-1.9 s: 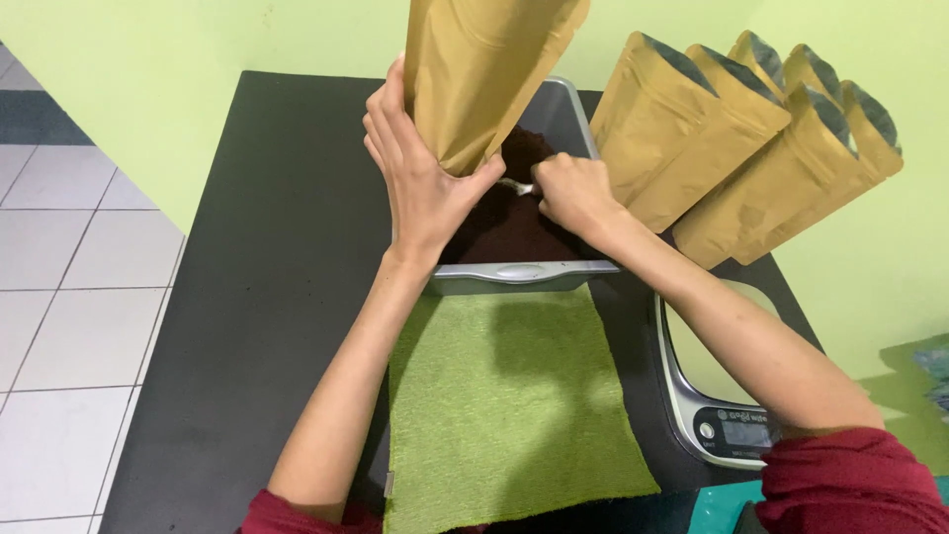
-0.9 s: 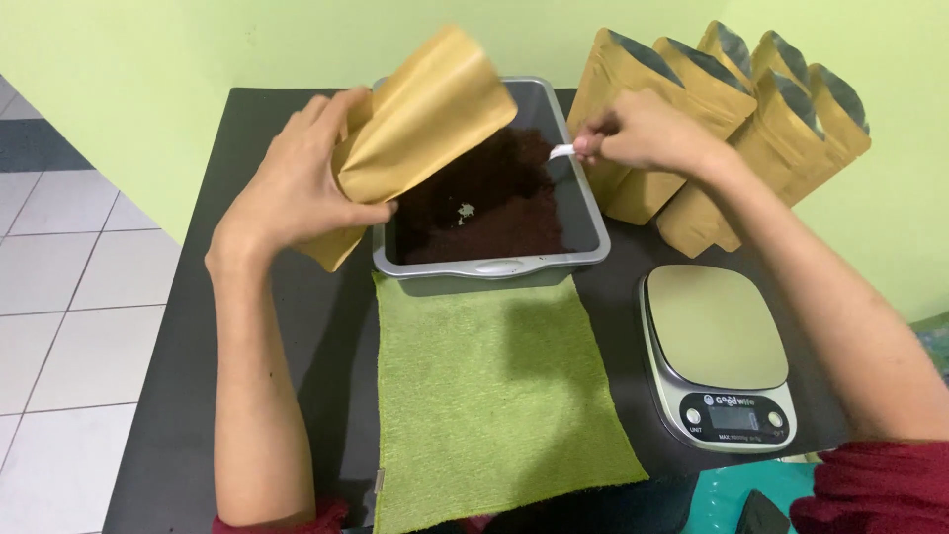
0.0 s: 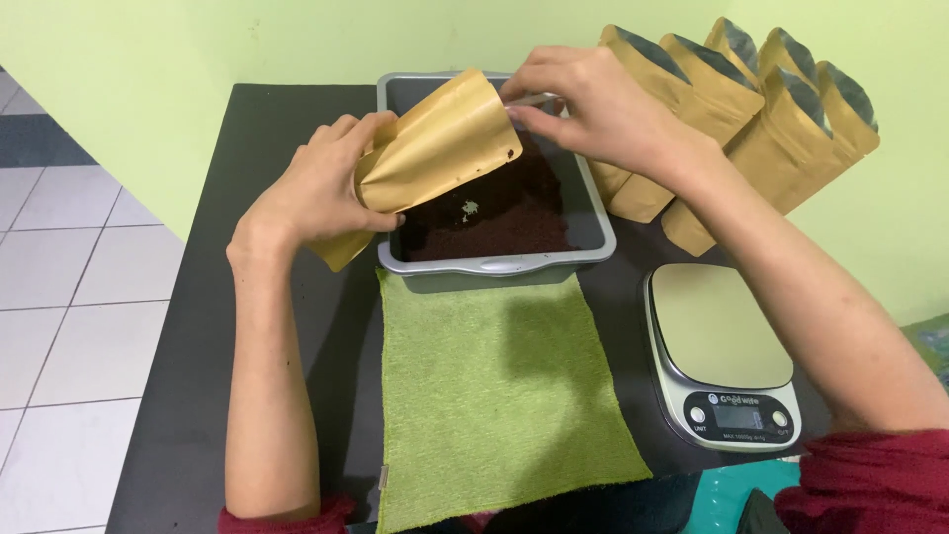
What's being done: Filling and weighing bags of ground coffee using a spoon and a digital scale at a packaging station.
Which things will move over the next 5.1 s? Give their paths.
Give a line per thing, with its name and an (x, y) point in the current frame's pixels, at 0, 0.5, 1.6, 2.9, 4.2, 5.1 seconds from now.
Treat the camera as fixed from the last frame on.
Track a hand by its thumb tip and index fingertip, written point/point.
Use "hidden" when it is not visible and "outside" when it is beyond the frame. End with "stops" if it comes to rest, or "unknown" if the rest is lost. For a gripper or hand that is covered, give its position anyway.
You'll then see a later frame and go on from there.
kraft paper pouch: (423, 156) (424, 165) (408, 161) (428, 165) (531, 324) (575, 346)
white plastic spoon: (531, 101) (579, 125) (576, 177) (545, 117) (530, 236) (530, 236)
left hand: (392, 226)/(399, 147) (398, 228)/(401, 136) (384, 237)/(373, 127) (396, 239)/(398, 147) (542, 385)/(449, 266) (502, 373)/(498, 315)
right hand: (506, 112)/(507, 106) (633, 126)/(631, 137) (600, 190)/(605, 188) (569, 116)/(564, 120) (573, 382)/(562, 352) (622, 373)/(613, 371)

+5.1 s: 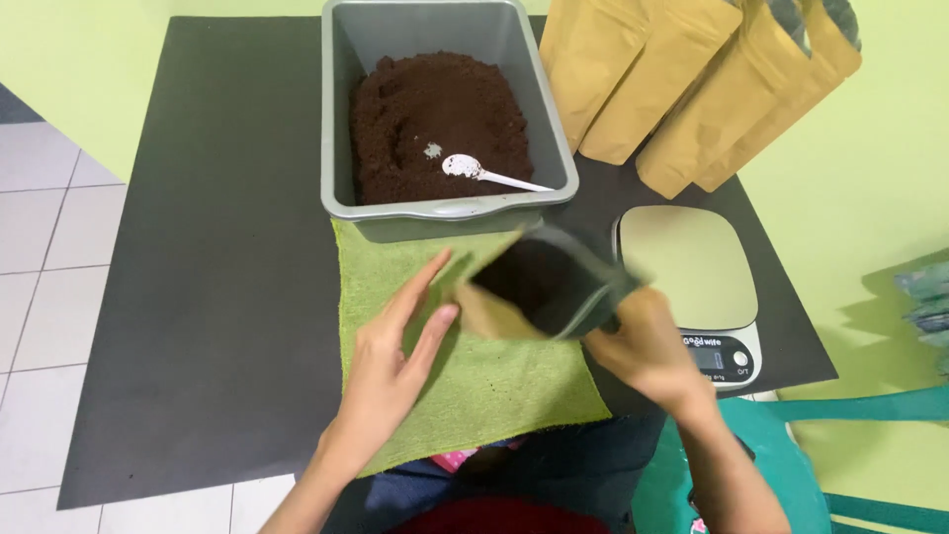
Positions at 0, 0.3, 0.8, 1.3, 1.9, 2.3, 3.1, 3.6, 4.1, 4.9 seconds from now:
kraft paper pouch: (537, 288) (532, 261) (755, 198) (772, 195) (772, 195) (772, 195) (756, 194) (430, 232) (474, 260) (472, 226)
white plastic spoon: (489, 175) (489, 175) (489, 175) (489, 175) (489, 175) (489, 175) (489, 175) (489, 175) (481, 179) (632, 147)
left hand: (452, 313)/(448, 255) (447, 315)/(458, 286) (645, 240)/(654, 233) (579, 320)/(586, 339) (554, 405)/(539, 430) (557, 406)/(540, 431) (528, 321)/(524, 282) (528, 323)/(375, 216) (468, 310)/(385, 257) (460, 281)/(385, 231)
right hand: (585, 314)/(575, 312) (569, 305)/(573, 304) (756, 241)/(752, 260) (823, 364)/(782, 367) (597, 400)/(603, 417) (597, 401)/(602, 418) (798, 231)/(779, 217) (478, 310)/(456, 261) (497, 186)/(522, 182) (707, 150)/(689, 149)

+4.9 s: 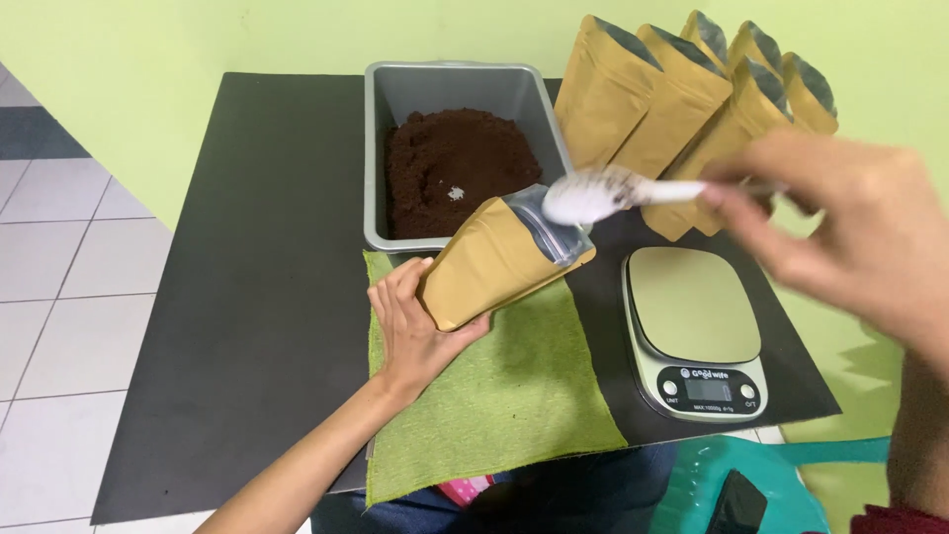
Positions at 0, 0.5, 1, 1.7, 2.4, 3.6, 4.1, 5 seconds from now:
kraft paper pouch: (500, 260) (501, 275) (503, 262) (480, 248) (479, 251) (499, 265) (476, 249) (482, 247)
white plastic spoon: (652, 191) (614, 219) (578, 244) (606, 196) (619, 141) (592, 243) (621, 183) (576, 222)
left hand: (487, 311)/(423, 262) (490, 320)/(435, 270) (487, 315)/(429, 265) (480, 307)/(412, 257) (477, 308)/(409, 264) (486, 316)/(424, 267) (477, 305)/(407, 261) (537, 326)/(422, 252)
right hand: (718, 195)/(702, 194) (574, 255)/(580, 256) (586, 230)/(573, 233) (655, 180)/(644, 181) (701, 153)/(673, 141) (619, 230)/(602, 229) (682, 179)/(660, 167) (589, 226)/(578, 209)

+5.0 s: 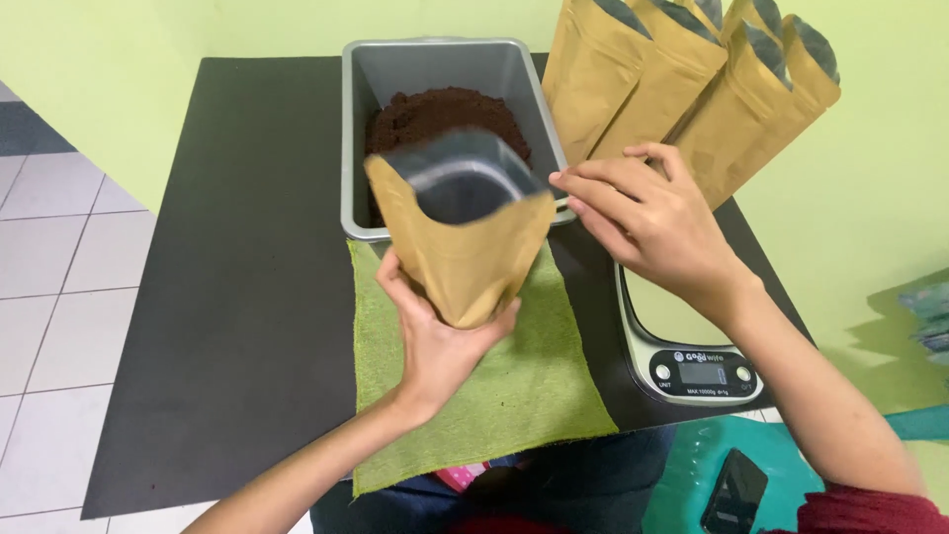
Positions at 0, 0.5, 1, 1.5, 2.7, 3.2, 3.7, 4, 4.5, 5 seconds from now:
kraft paper pouch: (463, 230) (500, 282) (528, 300) (760, 225) (753, 229) (753, 229) (762, 239) (630, 227) (524, 257) (502, 284)
left hand: (520, 311)/(399, 237) (485, 318)/(461, 264) (469, 343)/(479, 336) (671, 248)/(686, 241) (585, 369)/(579, 395) (576, 366)/(587, 384) (529, 331)/(544, 322) (555, 336)/(539, 237) (461, 288)/(480, 315) (499, 374)/(472, 293)
right hand: (571, 206)/(560, 187) (539, 327)/(546, 333) (565, 341)/(556, 336) (771, 269)/(761, 294) (574, 416)/(577, 417) (732, 415)/(733, 406) (789, 268)/(754, 304) (625, 266)/(616, 288) (552, 284)/(538, 311) (505, 356)/(500, 304)

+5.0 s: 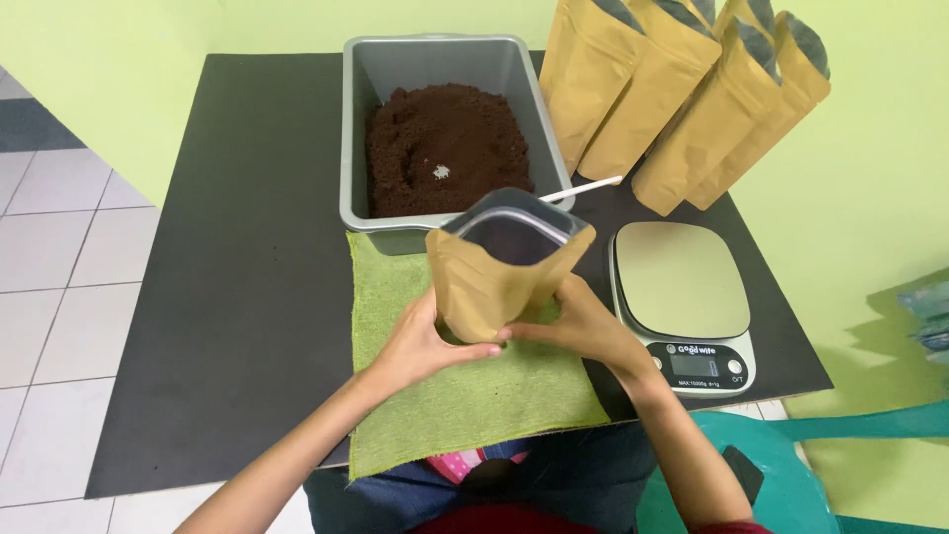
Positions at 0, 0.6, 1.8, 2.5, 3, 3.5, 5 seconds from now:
kraft paper pouch: (501, 270) (504, 281) (502, 284) (503, 295) stops
left hand: (498, 356)/(473, 278) (497, 344)/(480, 305) (508, 316)/(499, 299) (509, 279)/(502, 240) (517, 278)/(511, 231) (514, 275)/(496, 209) (497, 267)/(493, 260)
right hand: (504, 340)/(499, 289) (492, 341)/(495, 285) (552, 257)/(563, 297) (527, 261)/(532, 255) (524, 262)/(531, 263) (535, 264)/(539, 260) (551, 261)/(558, 266)

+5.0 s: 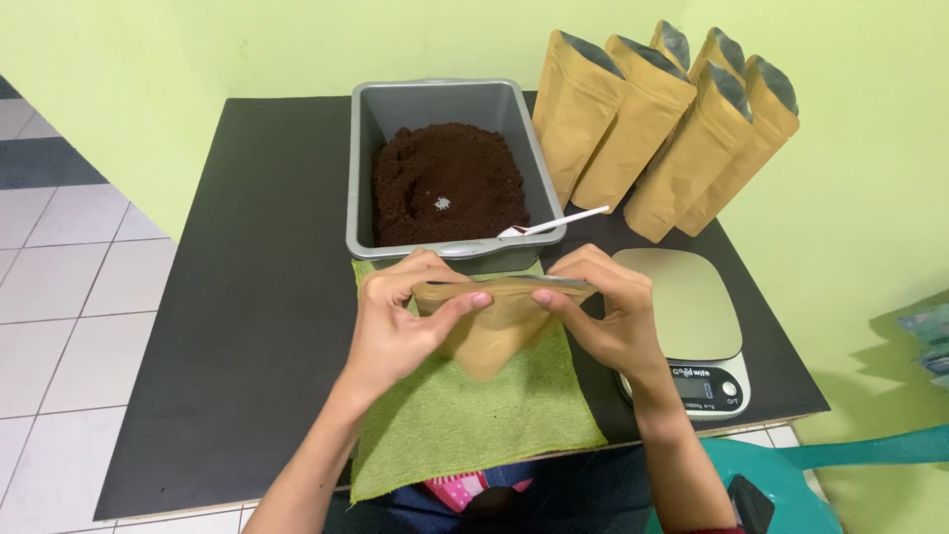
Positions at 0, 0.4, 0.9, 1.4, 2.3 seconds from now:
left hand: (485, 298)/(482, 292) (462, 306)/(461, 300) (453, 301)/(453, 302) (434, 293)/(443, 295) (473, 300)/(480, 312)
right hand: (537, 292)/(544, 297) (526, 295)/(527, 297) (553, 290)/(547, 305) (567, 291)/(549, 298) (550, 295)/(529, 303)

